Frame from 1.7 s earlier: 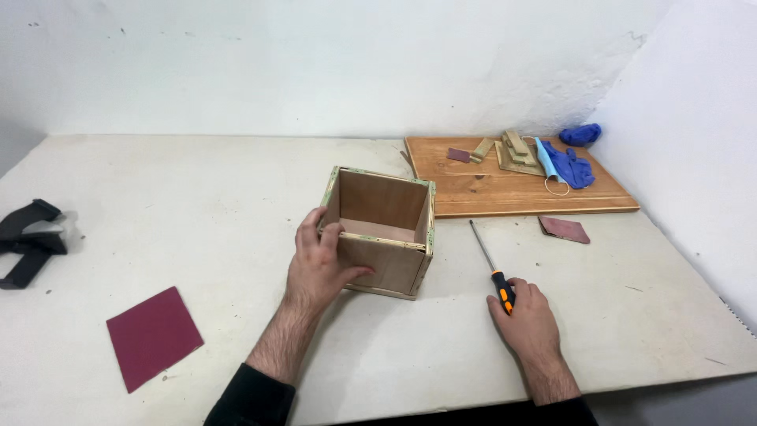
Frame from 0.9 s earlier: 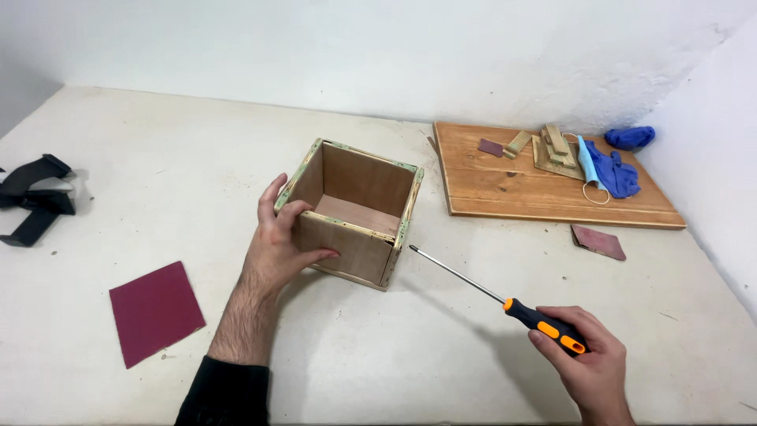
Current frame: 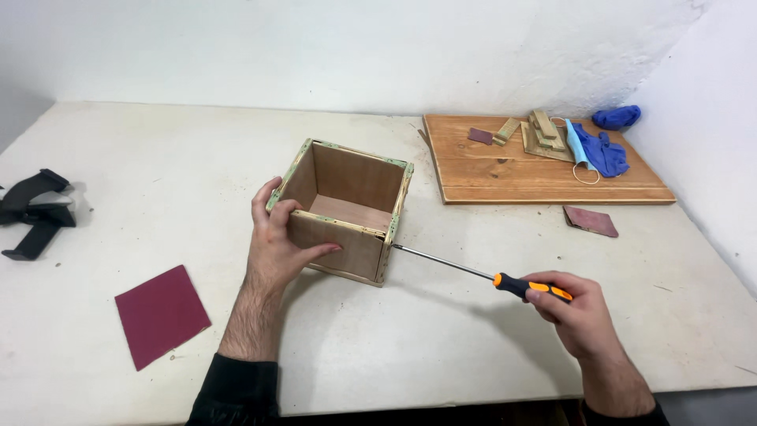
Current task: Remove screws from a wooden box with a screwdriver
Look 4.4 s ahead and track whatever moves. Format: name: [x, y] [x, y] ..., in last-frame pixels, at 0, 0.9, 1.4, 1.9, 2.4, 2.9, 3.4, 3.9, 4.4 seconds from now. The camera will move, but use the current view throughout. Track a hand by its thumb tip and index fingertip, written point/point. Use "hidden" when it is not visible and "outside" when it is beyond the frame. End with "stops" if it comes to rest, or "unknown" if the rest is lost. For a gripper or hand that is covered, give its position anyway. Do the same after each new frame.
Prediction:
screwdriver with black and orange handle: [492, 278] [484, 272] [484, 270] [485, 266] [484, 267] [486, 261] [484, 256] [489, 261] [485, 265]
open wooden box: [342, 214] [326, 214] [327, 213] [327, 214] [327, 213] [326, 214] [325, 214] [328, 209] [299, 223]
small metal screw: [393, 245] [379, 240] [379, 239] [380, 240] [380, 239] [380, 240] [381, 238] [379, 236] [350, 250]
left hand: [338, 251]/[300, 211] [325, 250]/[285, 213] [326, 249]/[286, 213] [325, 250]/[287, 213] [326, 249]/[287, 213] [326, 250]/[286, 214] [326, 250]/[284, 214] [321, 245]/[263, 195] [290, 257]/[237, 210]
right hand: [527, 293]/[521, 284] [515, 284]/[523, 278] [521, 291]/[516, 276] [513, 280]/[519, 264] [506, 276]/[519, 267] [508, 270]/[517, 263] [510, 268]/[513, 258] [510, 279]/[510, 260] [486, 288]/[486, 265]

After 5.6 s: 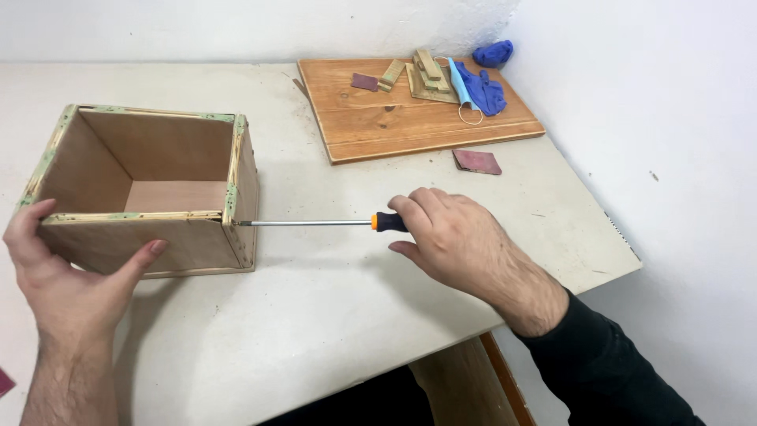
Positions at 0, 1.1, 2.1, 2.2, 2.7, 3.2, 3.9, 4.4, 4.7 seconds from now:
screwdriver with black and orange handle: [368, 222] [374, 243] [310, 289] [310, 289] [310, 289] [290, 286] [296, 278] [281, 283] [268, 300]
small metal screw: [237, 224] [251, 220] [252, 217] [250, 218] [322, 210] stops
left hand: [156, 243]/[48, 203] [173, 243]/[62, 197] [175, 240]/[71, 198] stops
right hand: [404, 227]/[403, 208] [402, 250]/[403, 231] [257, 209]/[255, 231] [257, 212]/[255, 227] [330, 203]/[329, 201] [387, 272]/[392, 241] [410, 242]/[406, 233] [405, 237]/[401, 232] [393, 231]/[397, 267]

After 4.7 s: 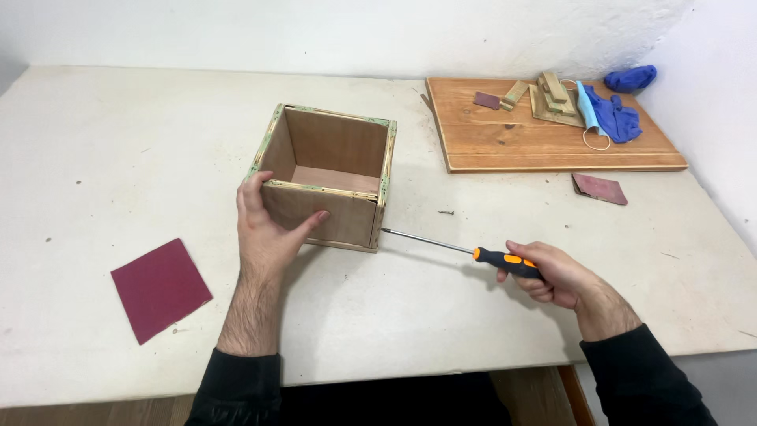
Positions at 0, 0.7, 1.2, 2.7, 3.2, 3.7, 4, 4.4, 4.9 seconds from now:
right hand: [508, 240]/[506, 275] [505, 269]/[508, 253] [502, 276]/[499, 260] [493, 272]/[498, 254] [496, 274]/[496, 254] [498, 270]/[500, 243] [495, 266]/[507, 255] [491, 268]/[499, 256] [487, 265]/[502, 259]

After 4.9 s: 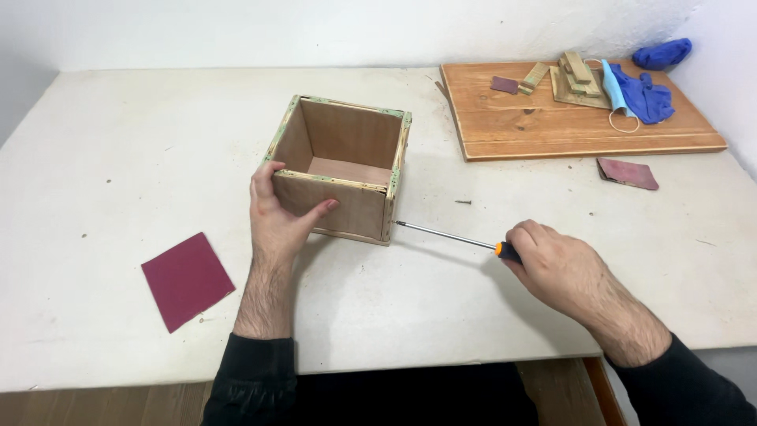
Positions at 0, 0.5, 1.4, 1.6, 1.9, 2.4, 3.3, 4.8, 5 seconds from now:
screwdriver with black and orange handle: [492, 247] [494, 245] [495, 245] [495, 245] [497, 240] [491, 246] [493, 243] [503, 273] [503, 273]
right hand: [507, 256]/[522, 250] [508, 253]/[518, 245] [502, 259]/[515, 247] [500, 258]/[520, 239] [504, 257]/[522, 243] [498, 263]/[517, 249] [508, 258]/[508, 234] [405, 221]/[402, 230] [397, 215]/[392, 230]

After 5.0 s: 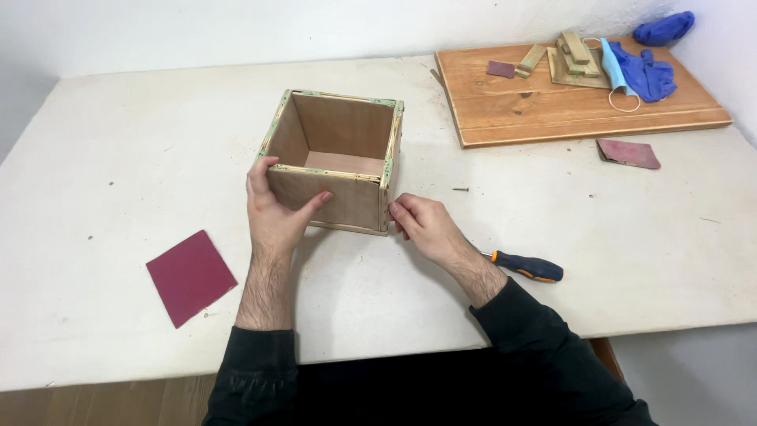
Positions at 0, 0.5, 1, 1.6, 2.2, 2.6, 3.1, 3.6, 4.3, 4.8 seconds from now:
screwdriver with black and orange handle: [492, 257] [492, 257] [492, 257] [487, 248] [489, 240] [487, 244] [484, 254] [481, 247] [472, 250] [473, 246]
open wooden box: [332, 163] [332, 162] [336, 166] [332, 164] [343, 171] [340, 164] [346, 153] [334, 168] stops
small metal screw: [390, 209] [435, 205] [474, 209] stops
left hand: [331, 197]/[277, 159] [330, 198]/[274, 158] [331, 206]/[274, 168] [322, 201]/[269, 165] [344, 209]/[293, 175] [343, 207]/[286, 165] [337, 200]/[284, 142] [329, 213]/[272, 164] stops
right hand: [394, 206]/[390, 220] [447, 206]/[442, 202] [486, 212]/[485, 202] [512, 265]/[524, 262] [517, 261]/[527, 240] [519, 267]/[522, 243] [514, 282]/[518, 261] [511, 271]/[506, 256] [506, 268]/[503, 253] [498, 251]/[495, 264]

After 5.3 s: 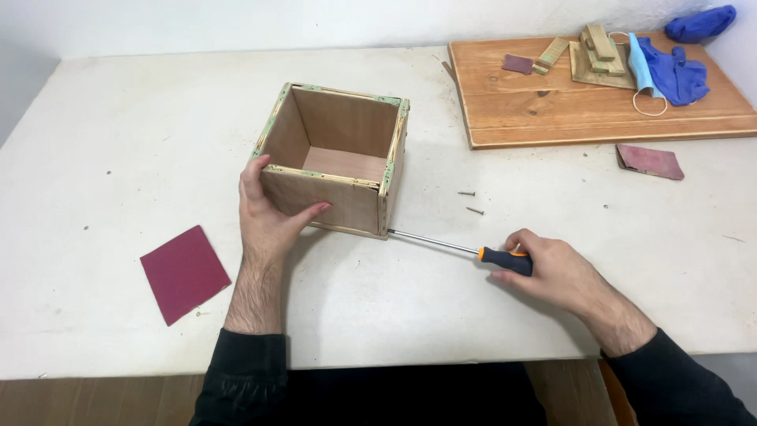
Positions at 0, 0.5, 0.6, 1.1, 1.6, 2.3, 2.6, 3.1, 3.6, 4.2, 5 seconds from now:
right hand: [501, 270]/[508, 243] [502, 271]/[506, 242] [499, 265]/[504, 241] [499, 261]/[505, 245] [501, 252]/[504, 234] [508, 254]/[511, 235] [499, 254]/[505, 235] stops

